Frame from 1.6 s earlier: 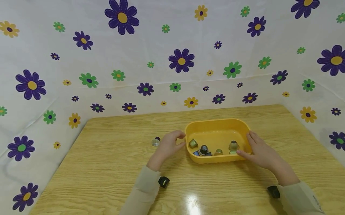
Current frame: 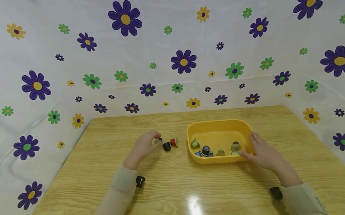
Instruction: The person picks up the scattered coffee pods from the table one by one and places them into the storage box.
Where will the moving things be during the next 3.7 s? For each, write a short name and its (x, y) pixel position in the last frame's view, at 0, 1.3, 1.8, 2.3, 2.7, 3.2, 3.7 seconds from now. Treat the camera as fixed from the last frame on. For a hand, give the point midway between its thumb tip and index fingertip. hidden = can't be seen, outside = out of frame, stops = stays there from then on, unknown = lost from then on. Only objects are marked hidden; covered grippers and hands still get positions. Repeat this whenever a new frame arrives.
purple coffee pod: (159, 142) (159, 141) (159, 141) (158, 141) (159, 138) (165, 135) (174, 135)
left hand: (157, 138) (156, 139) (157, 139) (156, 139) (156, 136) (161, 134) (170, 134)

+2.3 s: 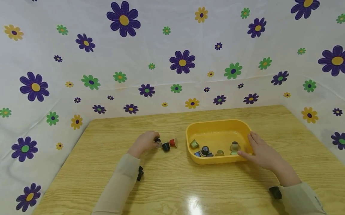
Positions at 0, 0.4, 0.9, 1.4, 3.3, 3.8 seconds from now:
purple coffee pod: (157, 142) (158, 138) (164, 136) (173, 135) (209, 138) (207, 136)
left hand: (155, 139) (155, 137) (160, 134) (169, 134) (202, 136) (202, 134)

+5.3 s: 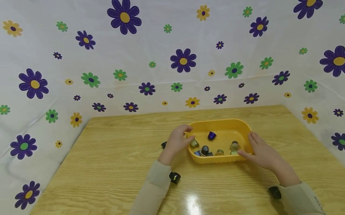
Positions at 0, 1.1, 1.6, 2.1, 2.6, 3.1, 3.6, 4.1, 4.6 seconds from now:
black coffee pod: (164, 145) (164, 145) (164, 145) (164, 145) (166, 145) (166, 146) (166, 147) (173, 142) (180, 138)
left hand: (187, 131) (169, 133) (164, 137) (163, 139) (163, 142) (164, 146) (164, 146) (170, 141) (177, 137)

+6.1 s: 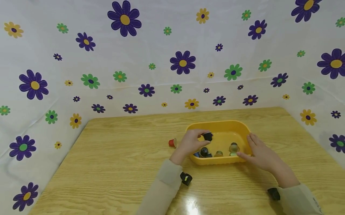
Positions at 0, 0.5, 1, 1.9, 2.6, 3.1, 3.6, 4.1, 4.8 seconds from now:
black coffee pod: (208, 137) (210, 137) (213, 137) (212, 148) stops
left hand: (203, 135) (206, 136) (208, 136) (206, 135) (192, 135) (180, 137) (172, 137) (170, 137) (169, 141)

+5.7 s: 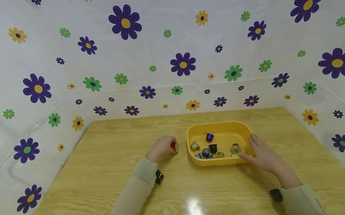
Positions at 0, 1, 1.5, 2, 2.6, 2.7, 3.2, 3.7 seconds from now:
red coffee pod: (174, 147) (182, 135) (194, 135) (204, 137) (215, 139) (217, 139) (224, 139) (226, 150)
left hand: (171, 147) (180, 135) (191, 135) (199, 137) (211, 138) (213, 139) (219, 139) (218, 138)

